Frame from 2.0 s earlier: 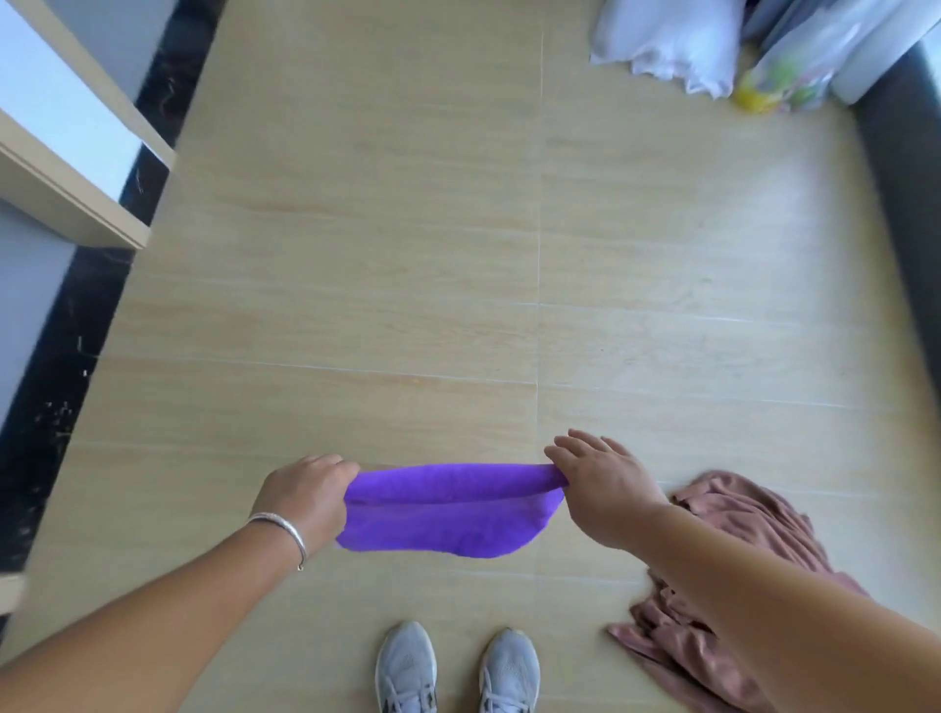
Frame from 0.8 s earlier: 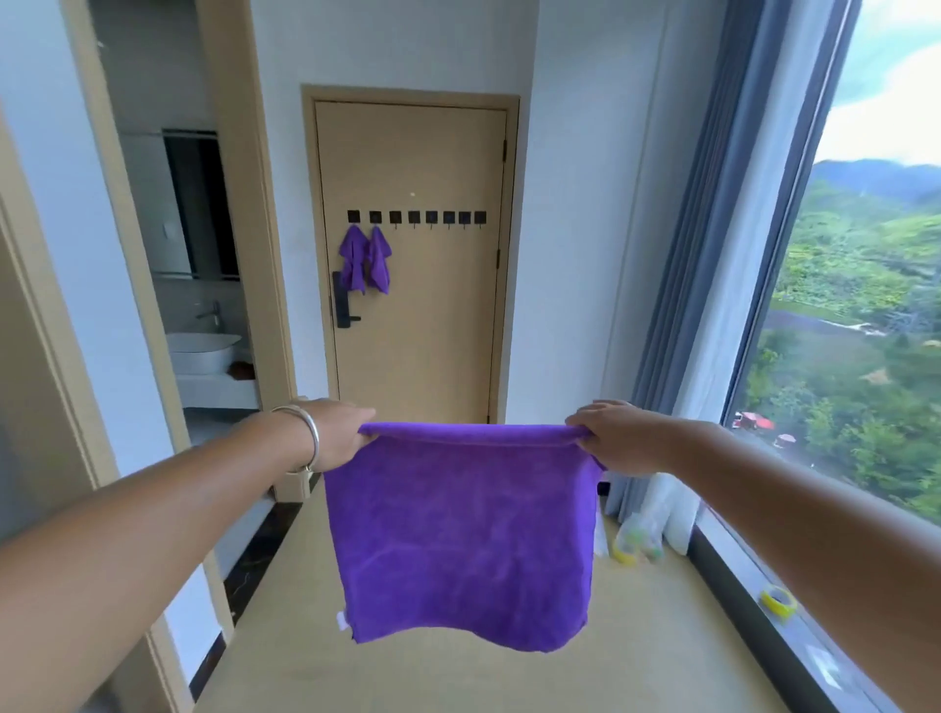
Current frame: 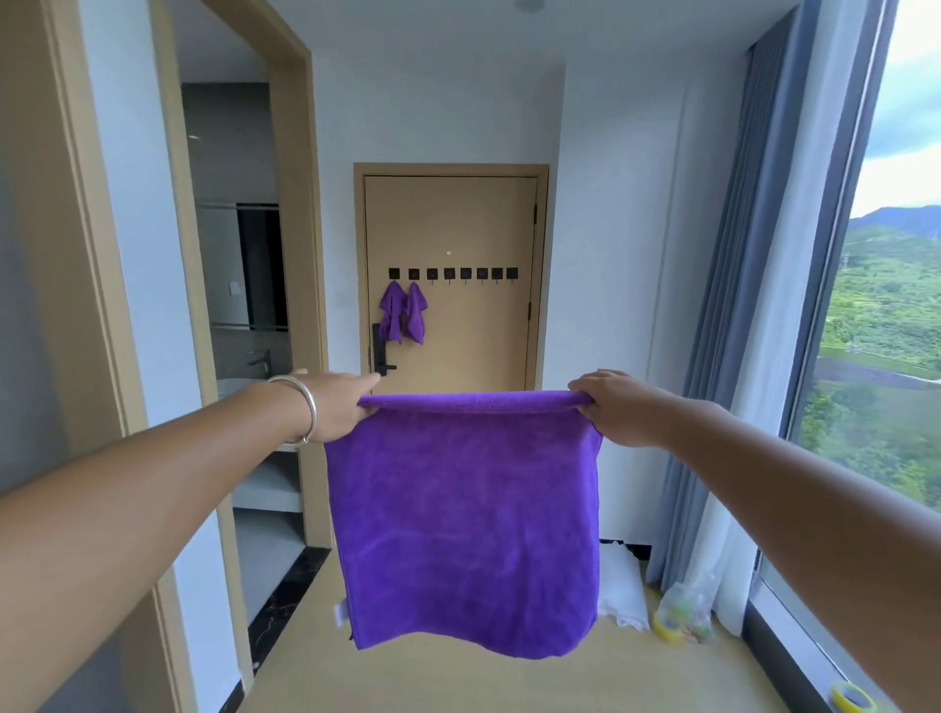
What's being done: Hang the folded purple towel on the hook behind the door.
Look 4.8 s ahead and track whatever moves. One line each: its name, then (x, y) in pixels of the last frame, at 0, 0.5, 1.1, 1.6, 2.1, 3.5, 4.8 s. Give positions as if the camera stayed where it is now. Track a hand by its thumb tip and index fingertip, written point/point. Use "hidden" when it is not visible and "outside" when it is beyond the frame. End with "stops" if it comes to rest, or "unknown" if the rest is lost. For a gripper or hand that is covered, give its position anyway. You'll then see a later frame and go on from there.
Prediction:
purple towel: (465, 520) (426, 478) (394, 407) (428, 380) (446, 355) (425, 321) (424, 299)
left hand: (379, 400)/(377, 384) (365, 383)/(366, 373) (348, 358)/(348, 355) (387, 333)/(382, 334) (408, 327)/(406, 326) (404, 298)/(403, 298) (407, 285)/(419, 278)
right hand: (582, 391)/(573, 400) (521, 381)/(522, 390) (466, 355)/(467, 366) (479, 328)/(481, 337) (486, 321)/(487, 328) (455, 296)/(454, 301) (446, 282)/(440, 278)

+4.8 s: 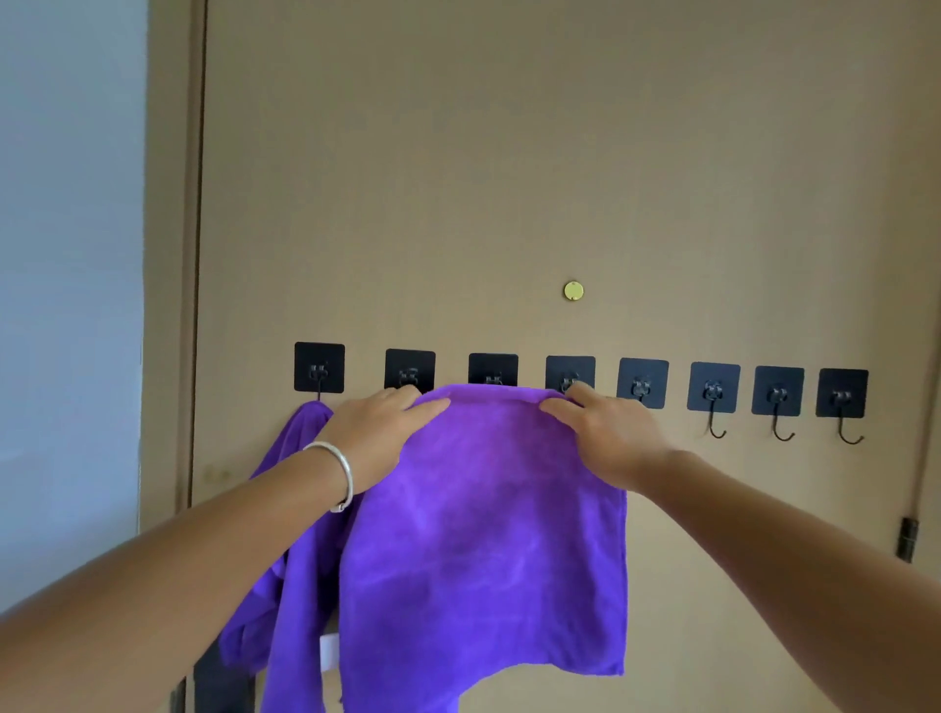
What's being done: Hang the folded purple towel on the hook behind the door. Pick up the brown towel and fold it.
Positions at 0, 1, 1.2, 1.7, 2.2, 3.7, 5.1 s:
purple towel: (485, 537) (511, 548) (493, 566) (493, 566) hidden hidden hidden
left hand: (380, 428)/(442, 392) (463, 497)/(451, 503) (474, 411)/(474, 422) (706, 435)/(713, 404) outside unknown
right hand: (582, 423)/(541, 400) (517, 479)/(508, 477) (553, 448)/(532, 440) (813, 468)/(803, 422) outside unknown

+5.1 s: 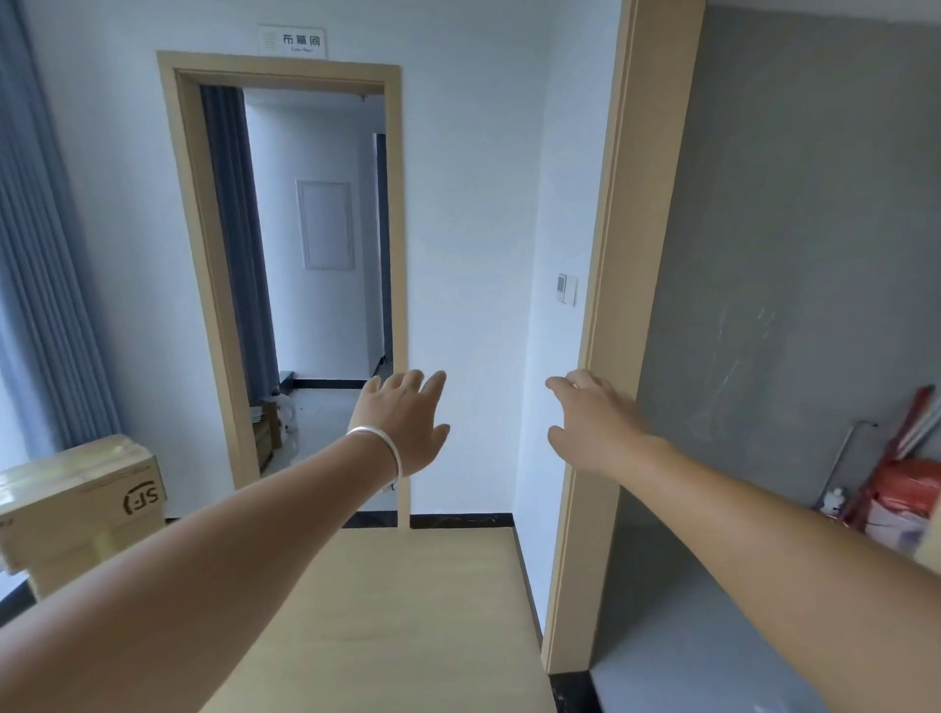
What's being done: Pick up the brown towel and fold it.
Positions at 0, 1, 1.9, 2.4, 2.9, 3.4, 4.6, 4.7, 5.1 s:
brown towel: (134, 695) (134, 695) (134, 695) (134, 695) (134, 695) (134, 695) (134, 695) (137, 692) (151, 683)
left hand: (450, 418)/(441, 366) (438, 334)/(429, 313) (399, 316)/(394, 300) (321, 328)/(310, 314) (209, 363)/(189, 351) (145, 458)/(113, 465) (207, 651)/(189, 659) (204, 662)/(182, 673) (204, 672)/(200, 674)
right hand: (558, 419)/(550, 375) (486, 337)/(489, 315) (439, 314)/(438, 299) (361, 322)/(353, 311) (259, 348)/(245, 338) (183, 424)/(159, 422) (194, 623)/(176, 639) (190, 632)/(170, 650) (198, 620)/(197, 626)

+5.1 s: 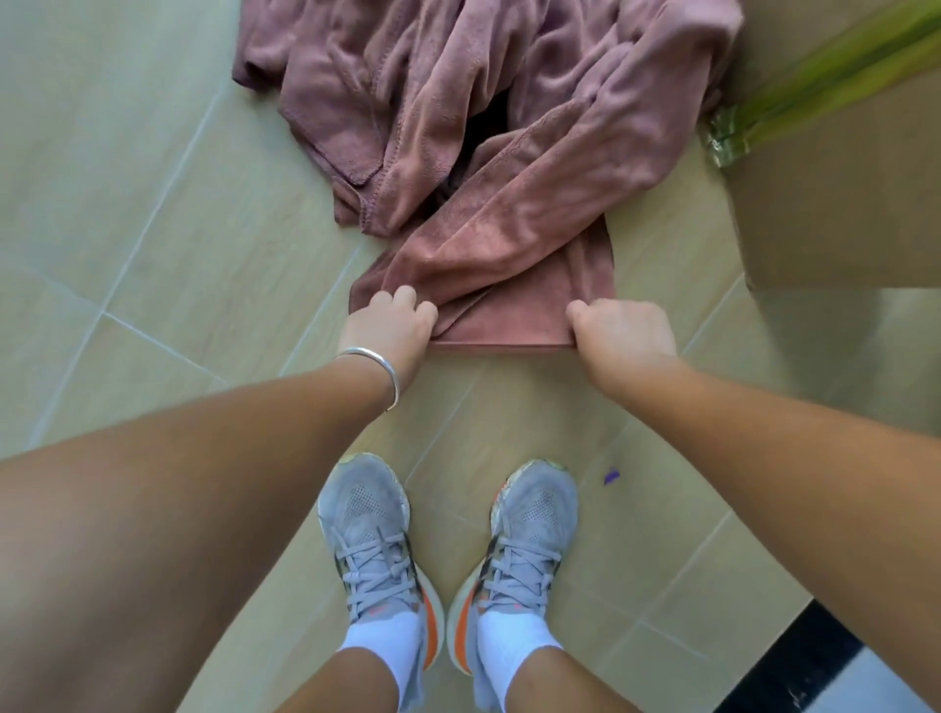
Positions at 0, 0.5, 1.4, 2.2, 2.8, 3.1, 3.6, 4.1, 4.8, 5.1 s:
brown towel: (522, 191) hidden hidden hidden hidden hidden hidden hidden outside (36, 446)
left hand: (394, 326)/(413, 313) (34, 204)/(144, 62) unknown

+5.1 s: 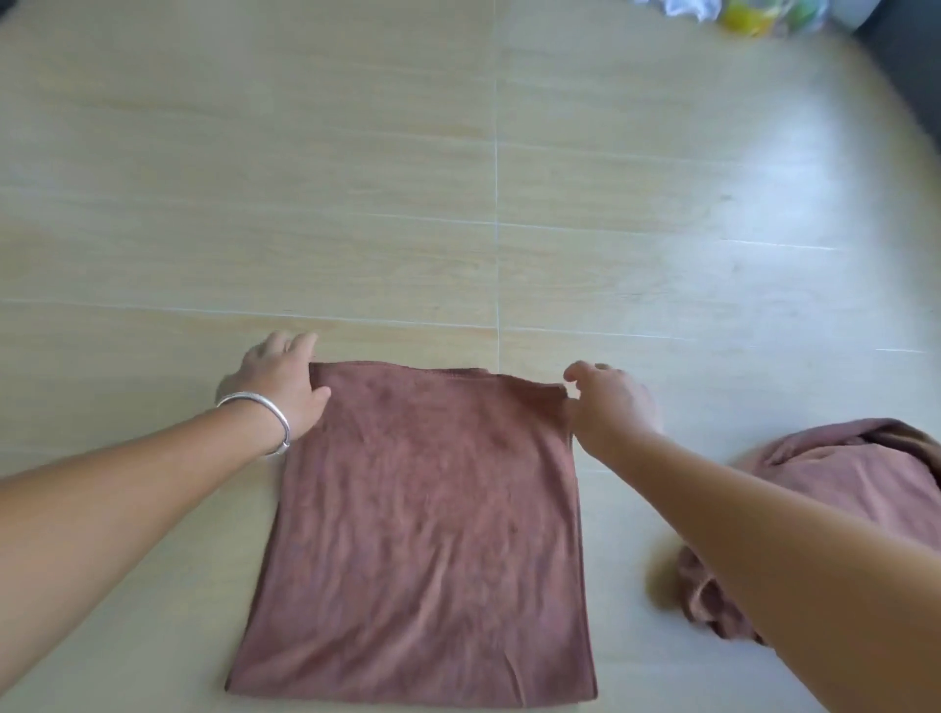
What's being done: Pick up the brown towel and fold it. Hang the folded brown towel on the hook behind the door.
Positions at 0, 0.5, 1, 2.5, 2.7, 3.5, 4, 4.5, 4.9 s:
brown towel: (426, 532) (426, 527) (432, 427) hidden hidden hidden hidden hidden hidden
left hand: (324, 388)/(314, 347) (312, 712)/(361, 585) (320, 538)/(385, 480) unknown
right hand: (579, 397)/(564, 377) (521, 650)/(500, 645) (528, 528)/(501, 498) unknown

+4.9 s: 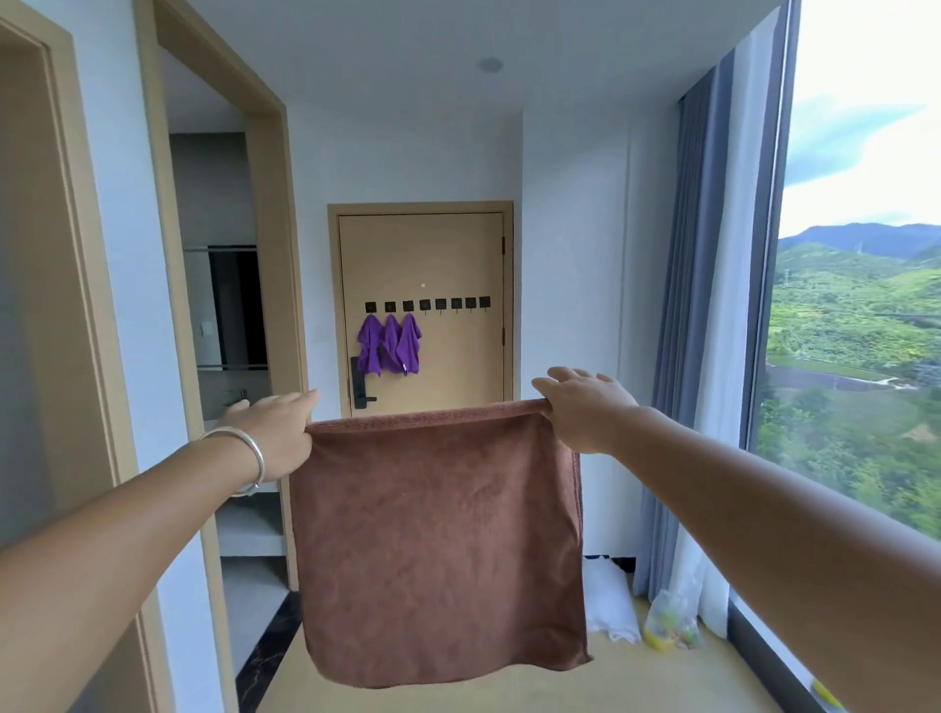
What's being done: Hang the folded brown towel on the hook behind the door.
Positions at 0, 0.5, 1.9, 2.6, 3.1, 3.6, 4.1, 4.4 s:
brown towel: (438, 544) (460, 457) (412, 379) (425, 361) (417, 361) (412, 351) (420, 345) (423, 334)
left hand: (293, 426)/(314, 388) (353, 385)/(365, 365) (358, 345)/(362, 348) (381, 331)/(384, 333) (382, 330)/(383, 333) (382, 329)/(386, 329) (391, 321)/(401, 317) (402, 317)/(408, 317)
right hand: (546, 401)/(537, 393) (529, 365)/(526, 364) (457, 340)/(459, 344) (458, 327)/(458, 328) (448, 329)/(447, 329) (442, 325)/(441, 329) (447, 318)/(441, 321) (449, 316)/(445, 315)

